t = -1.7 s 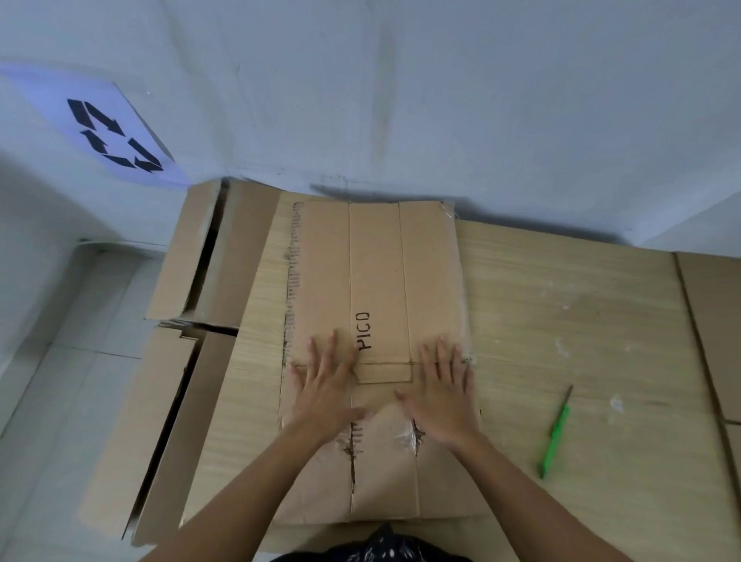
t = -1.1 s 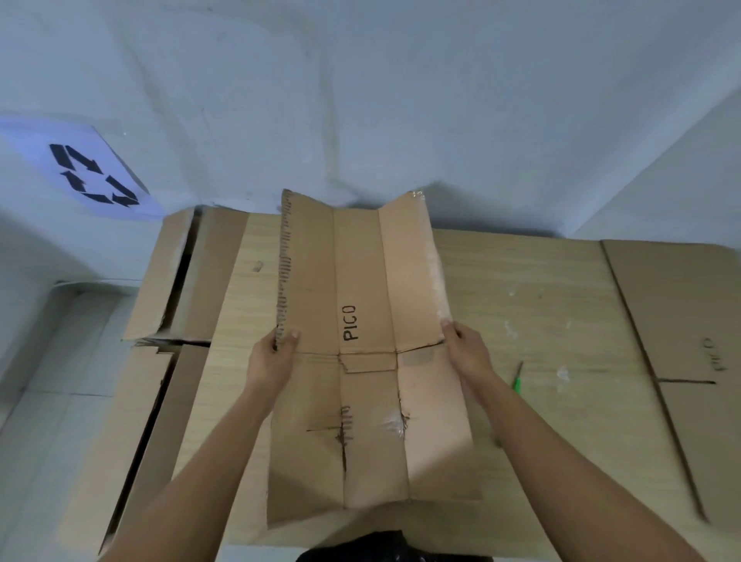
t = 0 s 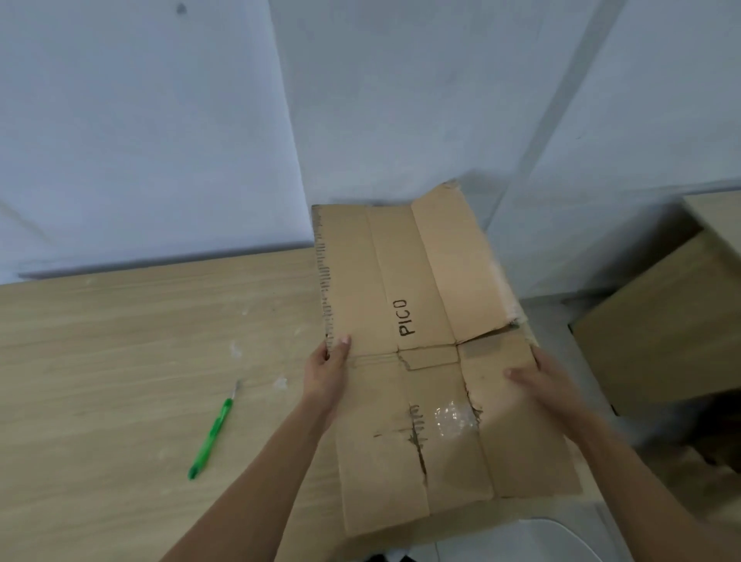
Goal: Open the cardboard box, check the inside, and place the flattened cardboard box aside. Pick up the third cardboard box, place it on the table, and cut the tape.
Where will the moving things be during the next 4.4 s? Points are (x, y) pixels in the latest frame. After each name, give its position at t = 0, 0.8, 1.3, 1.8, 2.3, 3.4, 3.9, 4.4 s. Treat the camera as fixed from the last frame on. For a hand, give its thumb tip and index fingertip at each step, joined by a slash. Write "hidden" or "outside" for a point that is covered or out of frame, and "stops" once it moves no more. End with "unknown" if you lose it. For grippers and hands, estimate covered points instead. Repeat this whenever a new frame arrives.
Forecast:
flattened PICO cardboard box: (428, 353) (469, 358) (455, 353) (448, 346) stops
left hand: (350, 333)/(355, 338) (412, 382)/(386, 365) (397, 390)/(371, 373) (330, 401)/(321, 382) outside outside outside outside
right hand: (508, 374)/(501, 357) (537, 386)/(548, 353) (523, 372)/(536, 342) (436, 366)/(432, 346) (137, 472)/(143, 441) outside outside outside

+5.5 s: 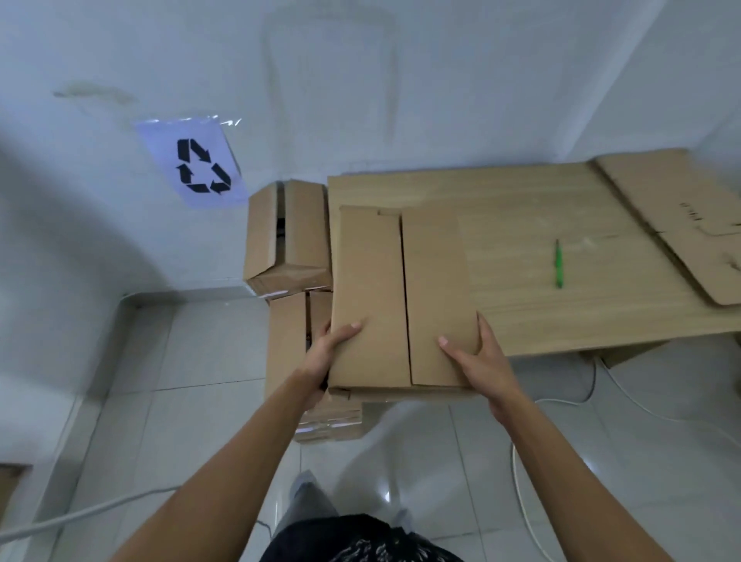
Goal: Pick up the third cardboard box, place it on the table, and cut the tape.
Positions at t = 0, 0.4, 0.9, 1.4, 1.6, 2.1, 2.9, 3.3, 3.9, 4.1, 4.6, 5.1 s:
taped cardboard box with green-edged flaps: (403, 299) (439, 260) (435, 188) (488, 177) (494, 183) (497, 201) (524, 223) (539, 234) (513, 221) (515, 217) (495, 220) (504, 228)
green utility knife: (558, 265) (558, 265) (558, 265) (558, 265) (558, 265) (558, 266) (558, 188) (546, 204) (588, 207) (586, 214) (539, 177) (536, 183)
left hand: (361, 329)/(353, 325) (415, 275)/(382, 276) (442, 189)/(397, 201) (479, 178)/(451, 191) (500, 191)/(461, 200) (501, 228)/(467, 214) (530, 235)/(504, 220) (502, 223)/(470, 203) (483, 227)/(425, 205) (483, 226)/(429, 211) (470, 227)/(449, 224) (484, 230)/(443, 238)
right hand: (433, 337)/(467, 310) (472, 290)/(483, 267) (455, 206)/(464, 200) (519, 186)/(496, 202) (533, 201)/(514, 209) (554, 257)/(567, 257) (567, 191)/(563, 192) (551, 206)/(555, 210) (590, 211)/(595, 214) (577, 219)/(587, 225) (538, 188)/(543, 183) (527, 192)/(535, 195)

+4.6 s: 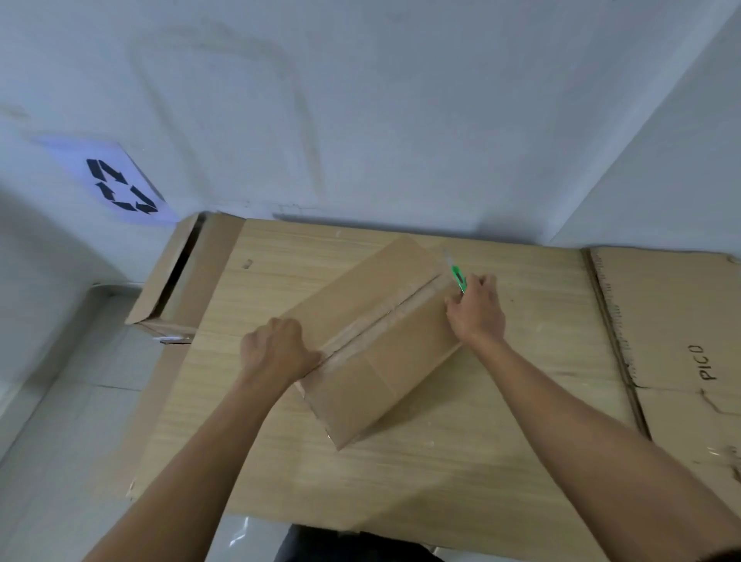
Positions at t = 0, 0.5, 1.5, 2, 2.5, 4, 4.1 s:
taped cardboard box with green-edged flaps: (373, 334) (385, 345) (393, 357) (402, 356) (404, 365) stops
green utility knife: (460, 280) (451, 291) (345, 314) (333, 317) (347, 325) (421, 374) (436, 383)
left hand: (314, 349)/(294, 336) (343, 350)/(307, 340) (298, 325)/(296, 333) (300, 319)/(296, 334) (300, 318)/(299, 333) (307, 312)/(303, 327) (306, 312)/(302, 327)
right hand: (449, 298)/(462, 291) (428, 304)/(443, 306) (336, 306)/(342, 311) (332, 310)/(332, 313) (353, 322)/(353, 328) (427, 372)/(419, 372) (442, 382)/(429, 377)

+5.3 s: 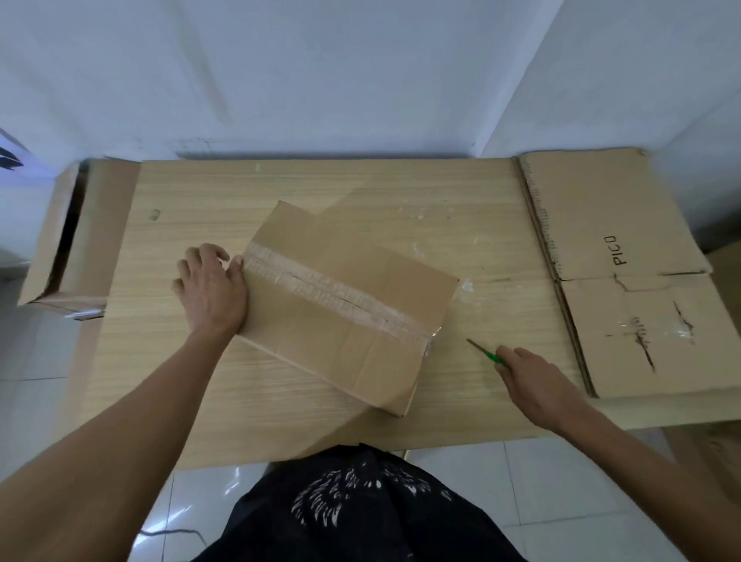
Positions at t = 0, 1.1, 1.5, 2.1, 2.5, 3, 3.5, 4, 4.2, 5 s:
taped cardboard box with green-edged flaps: (342, 304) (330, 294) (326, 294) (335, 300) (306, 296) (277, 284) (282, 283) (264, 266) (251, 241) (253, 260)
green utility knife: (492, 357) (451, 342) (437, 364) (471, 333) (428, 317) (399, 327) (397, 308) (398, 229) (359, 229) (389, 281)
left hand: (235, 260)/(224, 261) (452, 304)/(430, 275) (455, 304)/(439, 261) (430, 362)/(395, 284) (383, 370)/(370, 330) (351, 359)/(348, 327) (271, 303)/(268, 260) (231, 275)/(212, 255) (231, 250)/(211, 265) (294, 277)/(298, 276)
right hand: (497, 364)/(503, 372) (453, 347)/(441, 365) (437, 365)/(430, 387) (454, 314)/(451, 341) (392, 315)/(409, 329) (374, 311)/(381, 319) (377, 297)/(380, 301) (380, 237)/(381, 236) (341, 236)/(344, 239) (376, 276)/(379, 267)

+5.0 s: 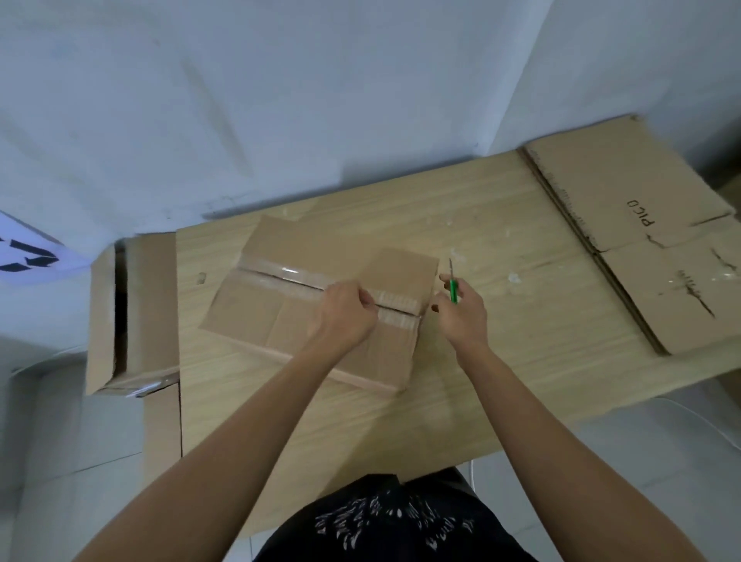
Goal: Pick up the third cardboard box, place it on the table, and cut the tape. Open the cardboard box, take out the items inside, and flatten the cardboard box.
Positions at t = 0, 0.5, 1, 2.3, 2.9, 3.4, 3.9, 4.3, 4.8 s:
taped cardboard box with green-edged flaps: (324, 299) (323, 300) (321, 301) (325, 299) (325, 302) (317, 309) (312, 302) (321, 294) (312, 277)
green utility knife: (453, 290) (450, 363) (434, 323) (459, 352) (469, 305) (398, 288) (405, 295) (453, 261) (463, 290)
left hand: (367, 306)/(369, 305) (436, 293)/(403, 252) (437, 288)/(402, 258) (408, 377)/(393, 322) (393, 386)/(388, 333) (388, 385)/(383, 330) (373, 343)/(339, 315) (310, 367)/(280, 343) (282, 421)/(284, 413)
right hand: (440, 288)/(439, 279) (444, 338)/(434, 347) (436, 331)/(429, 343) (443, 347)/(444, 347) (467, 307)/(470, 309) (411, 332)/(379, 279) (397, 303)/(388, 285) (424, 250)/(422, 253) (444, 282)/(445, 288)

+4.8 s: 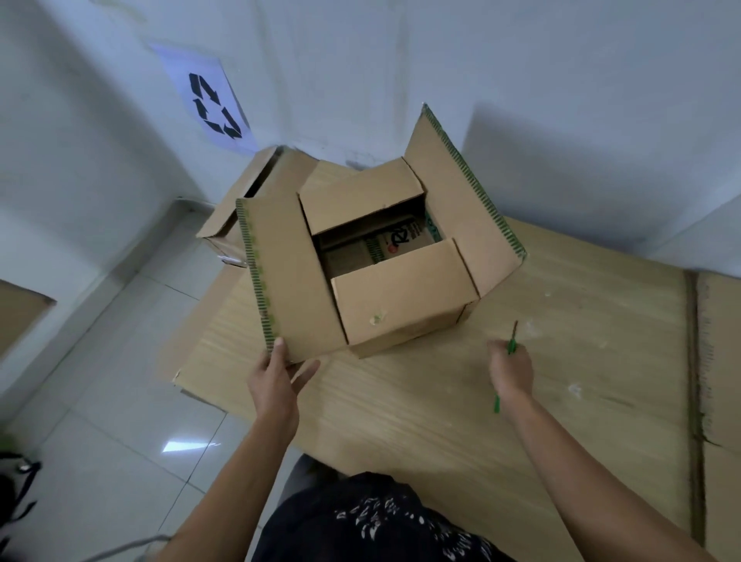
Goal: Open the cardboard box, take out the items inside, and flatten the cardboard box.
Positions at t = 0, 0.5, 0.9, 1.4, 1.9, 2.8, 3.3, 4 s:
taped cardboard box with green-edged flaps: (380, 253) (380, 252) (368, 248) (377, 247) (375, 243) (366, 208) (317, 166) (342, 216)
green utility knife: (508, 359) (478, 346) stops
left hand: (280, 341)/(287, 338) (283, 296)/(299, 302) (291, 281)/(268, 214) (335, 241)/(320, 198) (285, 212)/(289, 230) (263, 173)/(290, 189) (242, 146)/(282, 161) (299, 187)/(300, 207)
right hand: (494, 339)/(493, 346) (448, 335)/(450, 317) (367, 303)/(390, 283) (345, 281)/(419, 276) (493, 296)/(540, 270) (349, 218)/(359, 224) (359, 167)/(353, 154) (354, 203)/(401, 178)

